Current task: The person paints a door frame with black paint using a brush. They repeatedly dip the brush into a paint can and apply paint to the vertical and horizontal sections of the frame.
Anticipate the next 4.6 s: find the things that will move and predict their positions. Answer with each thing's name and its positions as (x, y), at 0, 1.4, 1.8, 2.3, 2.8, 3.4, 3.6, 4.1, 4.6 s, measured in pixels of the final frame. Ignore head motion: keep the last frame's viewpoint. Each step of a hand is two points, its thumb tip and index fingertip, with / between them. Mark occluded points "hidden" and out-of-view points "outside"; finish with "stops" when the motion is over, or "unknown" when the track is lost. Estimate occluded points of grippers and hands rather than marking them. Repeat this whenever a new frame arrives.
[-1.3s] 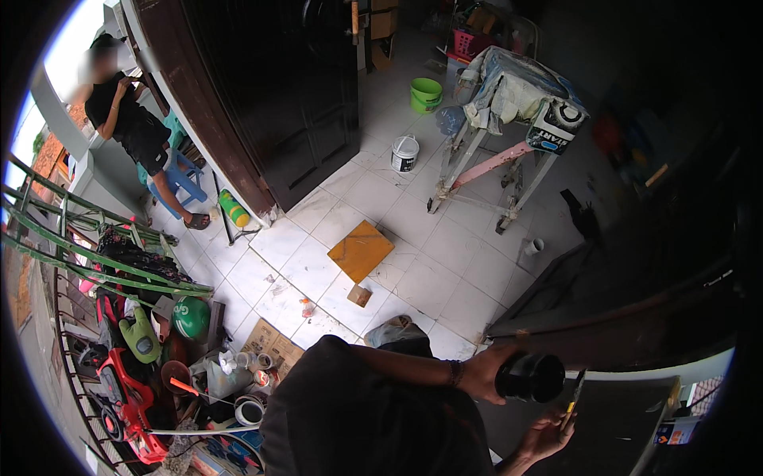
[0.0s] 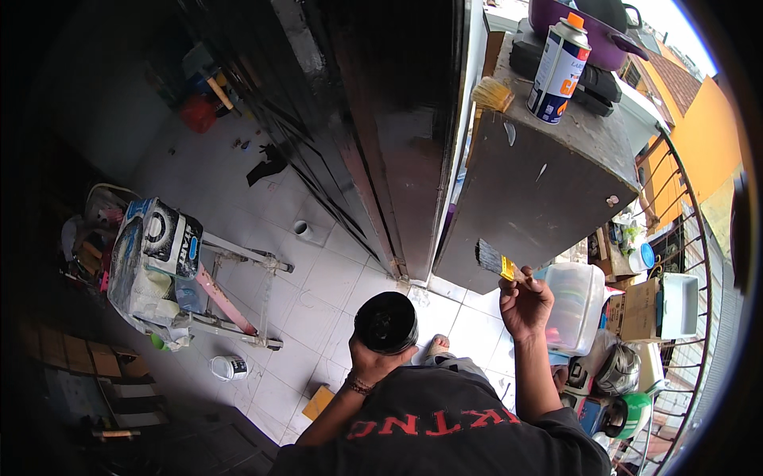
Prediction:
black paint can: (386, 324) (377, 337) (376, 336) (373, 333) (372, 330) (370, 328) (371, 326) stops
paintbrush with red-tipped handle: (513, 271) (451, 228) (449, 240) (448, 236) (454, 229) (456, 228) (454, 233) (465, 226) (469, 231)
left hand: (416, 351)/(396, 319) (396, 360)/(391, 312) (395, 359)/(389, 310) (392, 356)/(387, 307) (389, 355)/(387, 305) (388, 352)/(384, 303) (386, 348)/(388, 299) (388, 349)/(384, 301) (389, 343)/(389, 295)
right hand: (532, 282)/(525, 270) (465, 231)/(458, 229) (461, 241)/(456, 242) (458, 237)/(453, 237) (468, 228)/(462, 236) (469, 226)/(462, 236) (467, 233)/(461, 242) (479, 226)/(474, 239) (483, 231)/(479, 244)

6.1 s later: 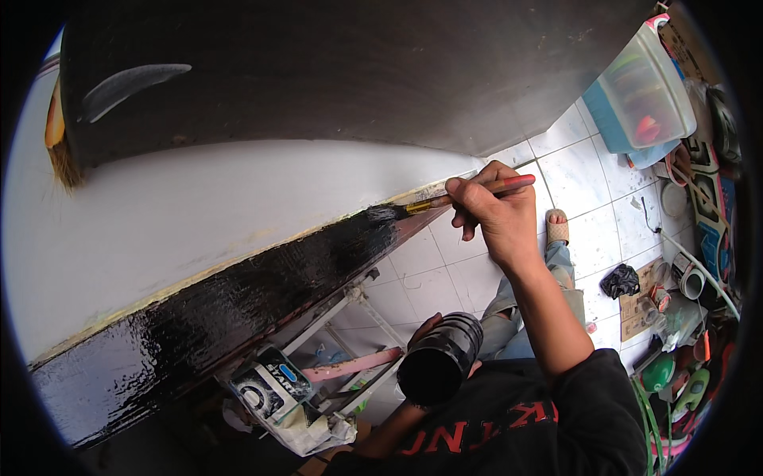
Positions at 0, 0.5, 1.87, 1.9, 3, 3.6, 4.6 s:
black paint can: (439, 359) (440, 356) (439, 357) (437, 358) (436, 353) (432, 351) (421, 354)
paintbrush with red-tipped handle: (445, 200) (465, 196) (447, 198) (448, 198) (464, 211) (485, 207) (447, 225)
left hand: (481, 364)/(437, 315) (479, 359)/(439, 310) (479, 363)/(438, 313) (479, 365)/(438, 314) (477, 361)/(437, 309) (473, 358)/(437, 306) (462, 360)/(424, 307)
right hand: (453, 179)/(467, 193) (471, 180)/(480, 193) (436, 195)/(457, 202) (436, 195)/(457, 203) (462, 202)/(473, 218) (486, 195)/(499, 213) (443, 217)/(461, 234)

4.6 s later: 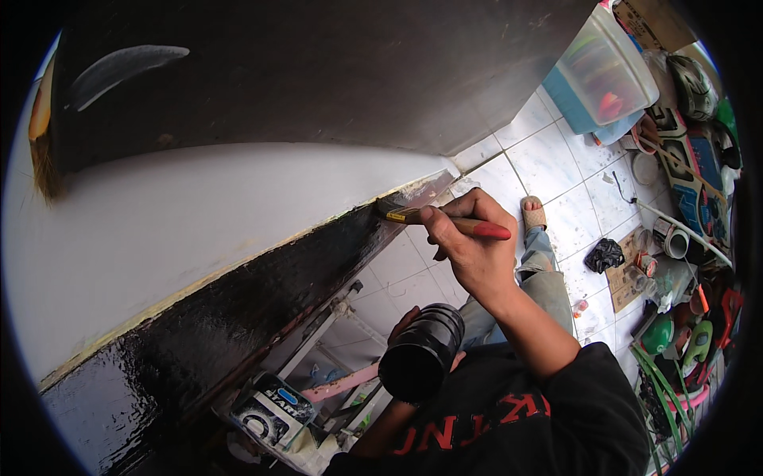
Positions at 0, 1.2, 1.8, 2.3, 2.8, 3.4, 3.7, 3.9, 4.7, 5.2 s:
black paint can: (421, 353) (414, 370) (546, 295) (618, 304) (627, 317) (613, 321) (613, 330) (627, 336) (625, 344) (606, 349)
paintbrush with red-tipped handle: (429, 219) (563, 252) hidden hidden hidden hidden hidden hidden hidden (687, 411)
left hand: (463, 354)/(417, 307) (464, 376)/(434, 350) (573, 307)/(498, 306) (633, 303)/(566, 328) (638, 310)/(579, 348) (633, 320)/(572, 355) (629, 327)/(566, 371) (629, 330)/(573, 384) (622, 333)/(574, 391) (623, 324)/(568, 374)
right hand: (425, 212)/(444, 226) (583, 257)/(579, 237) unknown

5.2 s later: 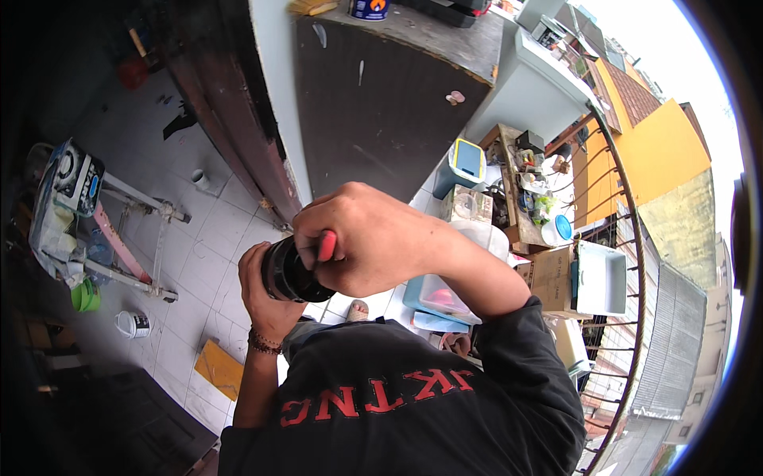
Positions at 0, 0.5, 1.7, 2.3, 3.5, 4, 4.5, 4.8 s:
black paint can: (293, 271) (289, 266) (313, 264) (316, 261) (328, 266) (315, 270) stops
paintbrush with red-tipped handle: (322, 252) (326, 247) (326, 240) (344, 232) (386, 244) (378, 244) (373, 247) (370, 248)
left hand: (313, 280)/(268, 244) (322, 279)/(279, 234) (314, 275)/(278, 238) (318, 275)/(279, 237) (343, 287)/(313, 245) (331, 297)/(299, 253) stops
right hand: (332, 264)/(326, 258) (343, 261)/(339, 253) (312, 258)/(329, 229) (327, 251)/(347, 226) (407, 230)/(407, 229) (397, 231)/(397, 229) (392, 232)/(392, 234) (388, 232)/(388, 233)

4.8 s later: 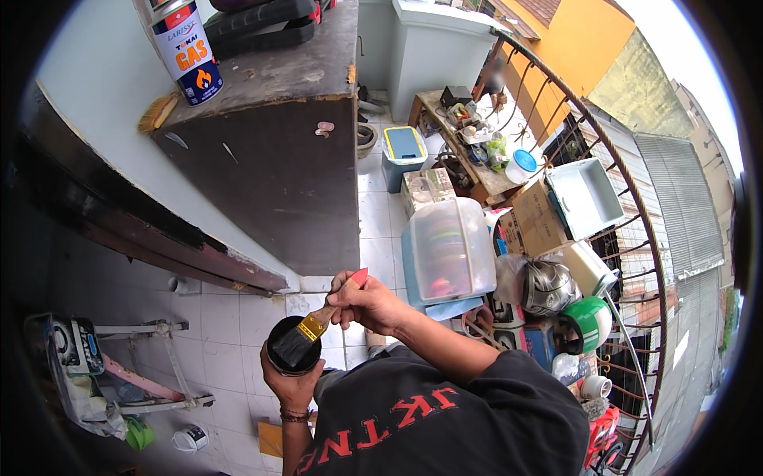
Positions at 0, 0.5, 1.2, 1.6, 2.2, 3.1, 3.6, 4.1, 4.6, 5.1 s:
black paint can: (293, 345) (293, 344) (292, 341) (291, 342) (294, 342) (297, 340) (298, 343) (277, 354) (281, 365) (276, 387)
paintbrush with red-tipped handle: (323, 315) (320, 317) (318, 314) (318, 315) (318, 316) (320, 313) (320, 303) (298, 284) (313, 278) (323, 279)
right hand: (331, 294)/(334, 291) (329, 296)/(331, 293) (328, 292)/(330, 290) (326, 293)/(329, 292) (327, 294)/(329, 291) (331, 290)/(332, 285) (329, 278)/(328, 276) (311, 265)/(309, 261) (326, 260)/(323, 258) (336, 266)/(335, 267)

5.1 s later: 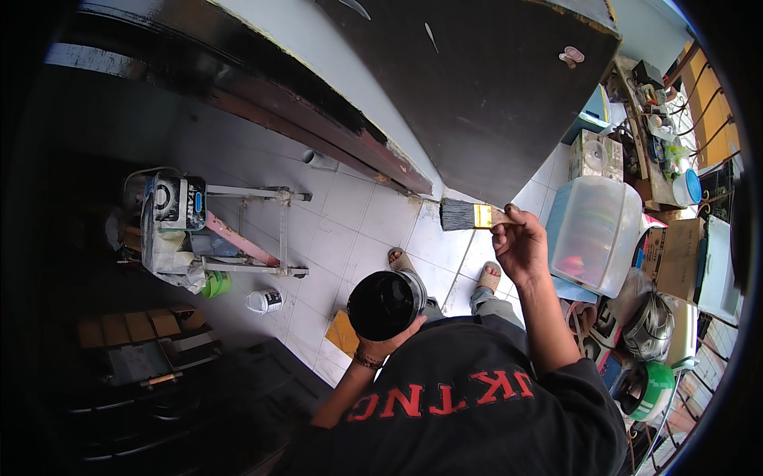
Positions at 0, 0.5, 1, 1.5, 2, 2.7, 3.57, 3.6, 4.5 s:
black paint can: (386, 305) (374, 307) (363, 272) (379, 214) (375, 220) (375, 228) (383, 219) stops
paintbrush with red-tipped handle: (492, 217) (475, 208) (448, 190) (439, 168) (424, 147) (401, 134) (403, 135) (402, 135) (400, 142)
left hand: (421, 318)/(411, 296) (410, 321)/(407, 306) (393, 279)/(383, 253) (403, 223)/(379, 205) (399, 228)/(372, 218) (397, 232)/(373, 227) (404, 225)/(381, 219) stops
right hand: (513, 209)/(510, 208) (494, 203)/(488, 204) (466, 184)/(462, 187) (455, 168)/(453, 165) (436, 156)/(436, 145) (409, 144)/(412, 129) (413, 146)/(416, 132) (411, 146)/(414, 132) (410, 149)/(413, 142)

